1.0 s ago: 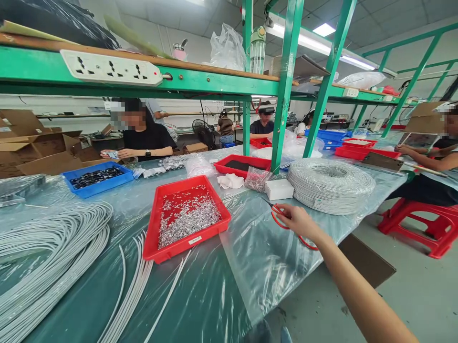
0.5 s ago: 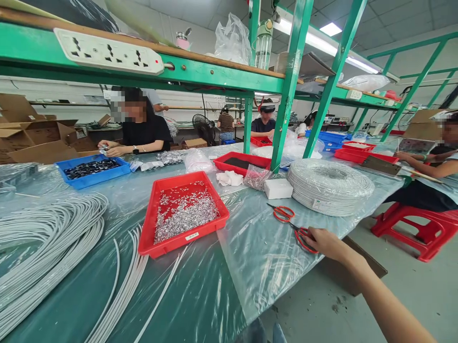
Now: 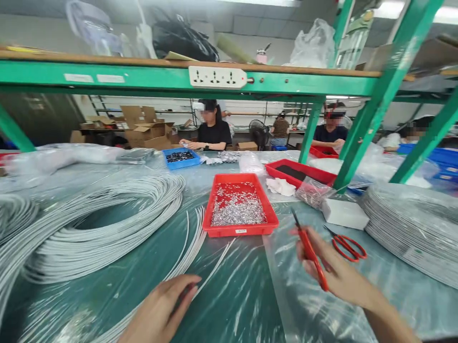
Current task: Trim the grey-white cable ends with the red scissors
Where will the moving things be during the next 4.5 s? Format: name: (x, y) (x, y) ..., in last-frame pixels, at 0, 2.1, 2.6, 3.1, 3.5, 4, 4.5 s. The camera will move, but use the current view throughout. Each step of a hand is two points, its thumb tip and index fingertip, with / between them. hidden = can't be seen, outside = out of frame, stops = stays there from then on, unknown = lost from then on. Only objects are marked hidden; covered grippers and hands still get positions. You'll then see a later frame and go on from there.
red-handled scissors: (309, 252) (237, 265) (242, 268) (246, 271) (249, 273) (250, 272) (257, 291)
small bunch of grey-white cables: (213, 271) (204, 268) (213, 275) (216, 277) (228, 281) (229, 281) (234, 300)
left hand: (191, 294)/(198, 282) (204, 258)/(207, 265) (207, 265)/(208, 278) (213, 269)/(213, 281) (227, 274)/(226, 288) (227, 278)/(228, 287) (229, 300)/(227, 315)
right hand: (300, 263)/(293, 236) (232, 275)/(224, 263) unknown

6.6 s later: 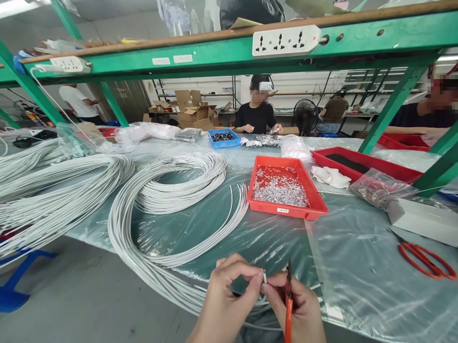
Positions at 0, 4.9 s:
small bunch of grey-white cables: (264, 278) (304, 288)
left hand: (258, 273)/(262, 285) (339, 305)/(313, 305)

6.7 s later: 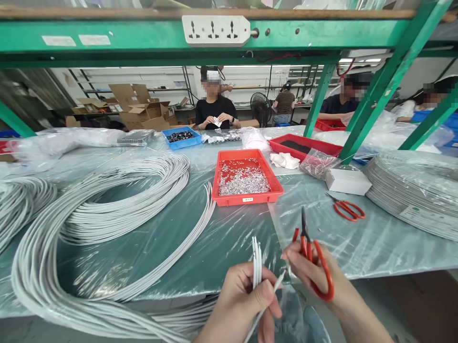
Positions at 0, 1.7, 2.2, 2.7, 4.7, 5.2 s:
red-handled scissors: (311, 257) (316, 262) (303, 275) (292, 288) (300, 286) (265, 274)
small bunch of grey-white cables: (258, 270) (234, 268) (237, 270) (238, 271) (230, 263) (228, 268)
left hand: (272, 279)/(277, 291) (248, 259)/(252, 263) (260, 265)/(261, 270) (262, 270)/(264, 274) (253, 261)/(253, 267) (249, 266)/(257, 277)
right hand: (288, 247)/(286, 261) (321, 257)/(290, 242) unknown

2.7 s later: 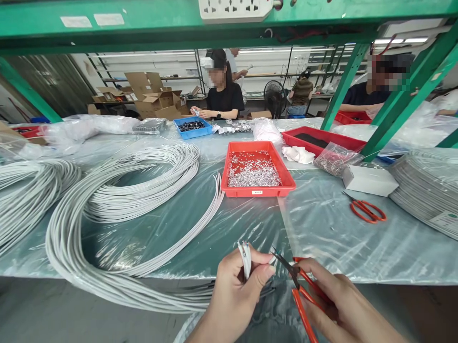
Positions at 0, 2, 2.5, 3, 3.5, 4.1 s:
red-handled scissors: (302, 286) (310, 285) (276, 270) (279, 275) stops
small bunch of grey-white cables: (246, 263) (239, 255) (236, 259) (228, 268) (225, 264) (227, 259)
left hand: (272, 264)/(274, 269) (262, 254)/(262, 261) (258, 259)/(266, 271) (250, 259)/(254, 272) (242, 268)/(246, 275) (251, 254)/(252, 264)
right hand: (308, 291)/(297, 276) (307, 299)/(296, 270) (252, 274)/(256, 274) (254, 265)/(262, 276) (247, 271)/(260, 277) (254, 262)/(263, 275)

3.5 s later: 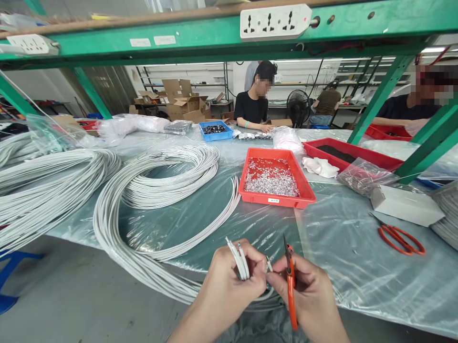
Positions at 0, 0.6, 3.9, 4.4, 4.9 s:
red-handled scissors: (291, 281) (293, 284) hidden hidden (307, 271)
small bunch of grey-white cables: (241, 263) (243, 259) hidden hidden (248, 250)
left hand: (258, 270)/(261, 278) (268, 258)/(269, 268) unknown

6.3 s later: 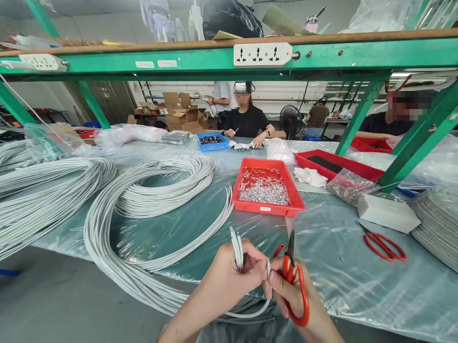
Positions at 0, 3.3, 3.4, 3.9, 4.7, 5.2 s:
red-handled scissors: (293, 276) hidden hidden hidden (316, 287) (309, 279)
small bunch of grey-white cables: (238, 252) hidden hidden hidden (264, 274) (266, 274)

